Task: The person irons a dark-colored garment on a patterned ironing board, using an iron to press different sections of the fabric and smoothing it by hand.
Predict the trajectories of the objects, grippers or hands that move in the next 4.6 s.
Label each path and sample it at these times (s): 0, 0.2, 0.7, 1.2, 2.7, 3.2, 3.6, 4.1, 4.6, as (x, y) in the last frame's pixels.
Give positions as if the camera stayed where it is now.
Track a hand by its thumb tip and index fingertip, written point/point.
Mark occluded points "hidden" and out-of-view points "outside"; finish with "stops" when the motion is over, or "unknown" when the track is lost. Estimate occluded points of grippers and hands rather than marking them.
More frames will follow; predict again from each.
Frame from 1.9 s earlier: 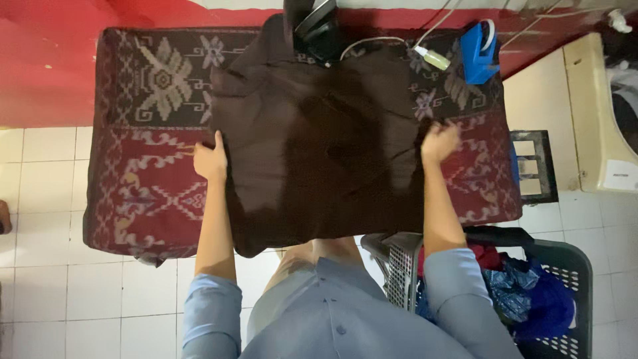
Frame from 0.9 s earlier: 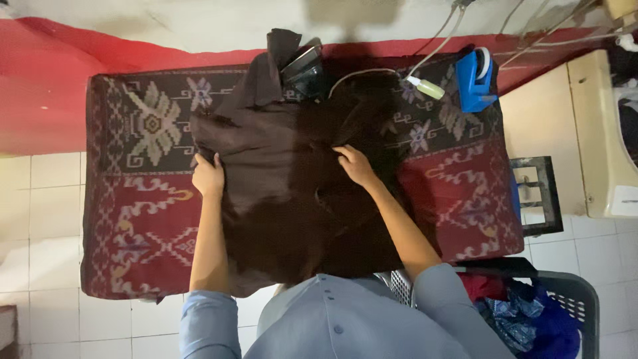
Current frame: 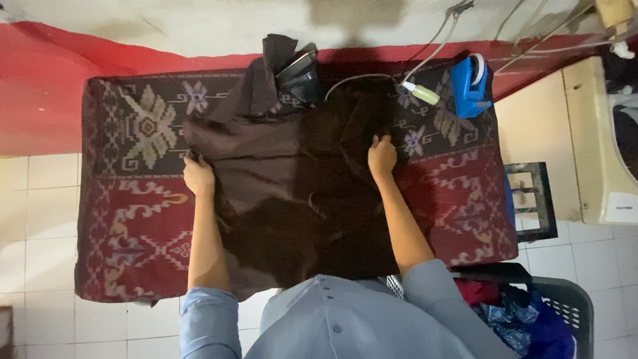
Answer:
left hand: (202, 154)/(190, 159) (208, 146)/(187, 155) (209, 133)/(187, 116) (210, 124)/(198, 121) (317, 178)/(305, 151) (313, 174)/(310, 151) (290, 175)/(282, 154) (293, 168)/(289, 145) (304, 163)/(300, 140)
right hand: (375, 135)/(383, 139) (372, 120)/(393, 117) (373, 114)/(377, 87) (396, 94)/(397, 82) (411, 127)/(417, 129) (379, 154)/(400, 143) (346, 201)/(346, 180) (374, 149)/(377, 137) (404, 90)/(410, 90)

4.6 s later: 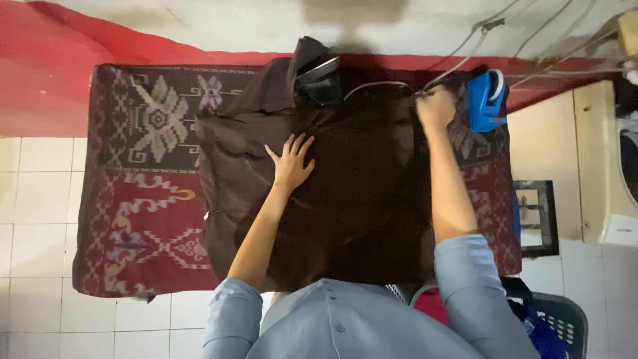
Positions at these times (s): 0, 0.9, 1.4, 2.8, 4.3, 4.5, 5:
dark brown garment: (315, 191) (311, 182) (310, 183) (308, 207) stops
black corded iron: (320, 82) (320, 82) (320, 82) (407, 148) (379, 181) (381, 178) (369, 196)
left hand: (313, 161)/(311, 138) (375, 240)/(379, 228) (359, 209)/(365, 200) (310, 166)/(313, 148) (275, 181)/(261, 162) stops
right hand: (421, 96)/(427, 96) (431, 235)/(434, 224) (381, 158)/(388, 143) (416, 135)/(425, 130) (366, 166)/(383, 163) (370, 162)/(388, 157) (358, 181)/(374, 175)

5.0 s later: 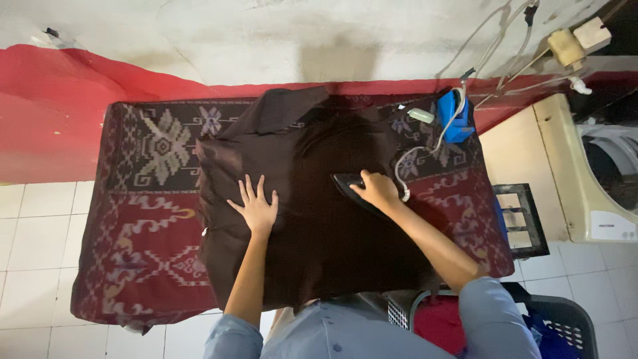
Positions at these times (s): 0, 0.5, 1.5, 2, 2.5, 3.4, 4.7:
black corded iron: (365, 192) (367, 182) (351, 173) (350, 202) (361, 167) (329, 198) (306, 167)
left hand: (274, 192)/(261, 176) (274, 193)/(260, 177) (273, 195)/(261, 180) (273, 194)/(262, 178) (266, 196)/(258, 179) (251, 201)/(244, 192) (221, 208)/(209, 196)
right hand: (352, 186)/(367, 180) (355, 176)/(367, 168) (337, 175)/(348, 163) (337, 206)/(349, 193) (347, 170)/(358, 161) (315, 204)/(326, 191) (307, 170)/(312, 154)

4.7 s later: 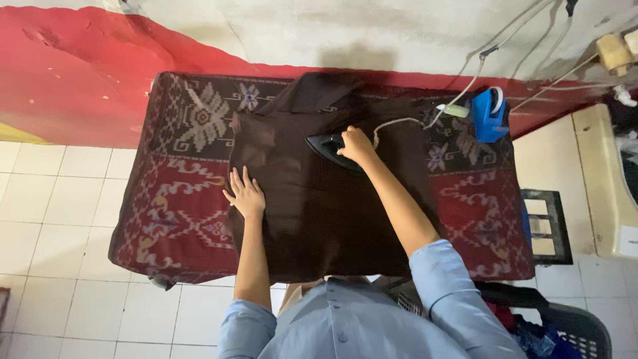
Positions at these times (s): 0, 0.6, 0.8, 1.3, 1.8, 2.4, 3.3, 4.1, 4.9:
dark brown garment: (331, 187) (331, 187) (331, 187) (335, 191) (336, 188) (335, 186) (333, 182) (342, 180) (340, 176)
black corded iron: (339, 151) (335, 154) (329, 180) (332, 163) (322, 148) (312, 151) (293, 144) (285, 165) (264, 145)
left hand: (254, 180)/(243, 167) (253, 178)/(242, 166) (254, 180)/(241, 167) (241, 176)/(237, 182) (238, 176)/(230, 180) (238, 150)/(234, 158) (230, 151)/(232, 153) (217, 154)/(225, 161) (242, 189)/(243, 197)
right hand: (339, 154)/(346, 139) (322, 149)/(338, 137) (320, 184)/(330, 174) (321, 166)/(335, 158) (308, 146)/(324, 141) (299, 154)/(317, 151) (279, 141)/(296, 137) (274, 168)/(291, 158) (249, 141)/(268, 138)

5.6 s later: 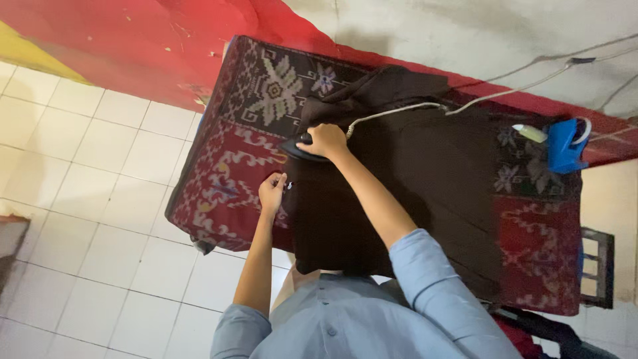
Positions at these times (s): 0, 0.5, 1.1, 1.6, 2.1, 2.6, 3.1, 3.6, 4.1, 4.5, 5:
dark brown garment: (394, 187) (391, 190) (388, 190) (390, 181) (391, 182) (391, 182) (394, 184) (391, 177) (385, 179) (385, 176) (379, 180)
black corded iron: (313, 148) (311, 139) (320, 152) (323, 162) (354, 155) (384, 155) (437, 160) (436, 150) (436, 150) (436, 150) (458, 148)
left hand: (284, 174)/(285, 182) (283, 174)/(284, 182) (276, 171)/(275, 181) (278, 171)/(278, 178) (270, 154)/(269, 156) (300, 116)/(284, 106) (358, 109)/(367, 104) (365, 99)/(357, 104) (355, 101)/(346, 104) (351, 101)/(340, 102) (349, 100)/(339, 102)
right hand: (300, 147)/(314, 138) (295, 131)/(313, 126) (308, 149)/(325, 141) (315, 164)/(332, 153) (340, 159)/(355, 149) (365, 159)/(382, 153) (421, 157)/(439, 153) (449, 114)/(452, 121) (455, 113)/(453, 111) (436, 112)/(447, 119) (443, 135)/(456, 142)

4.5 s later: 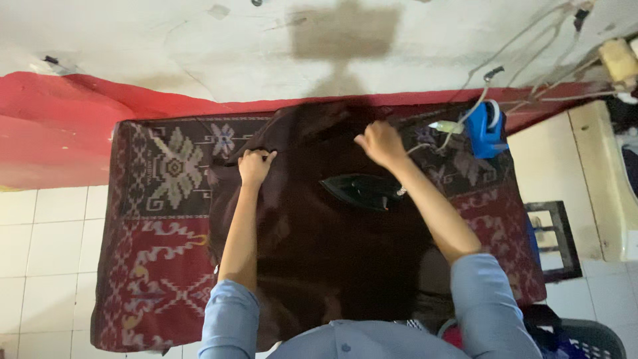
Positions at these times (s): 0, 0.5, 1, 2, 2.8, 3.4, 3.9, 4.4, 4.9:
black corded iron: (359, 190) (385, 178) (372, 161) (355, 145) (345, 152) (375, 152) (381, 153) (317, 162) (299, 165)
left hand: (275, 153)/(266, 156) (275, 151)/(267, 154) (274, 147)/(265, 150) (272, 152)/(267, 151) (268, 152)/(264, 152) (268, 157)/(263, 157) (266, 160)/(261, 161) (260, 165)/(248, 164) (243, 168)/(238, 157)
right hand: (358, 141)/(371, 143) (372, 161)/(387, 162) (356, 156)/(369, 149) (338, 139)/(350, 135) (329, 147)/(345, 141) (361, 142)/(377, 137) (367, 146)/(381, 138) (301, 164)/(318, 157) (285, 164)/(300, 157)

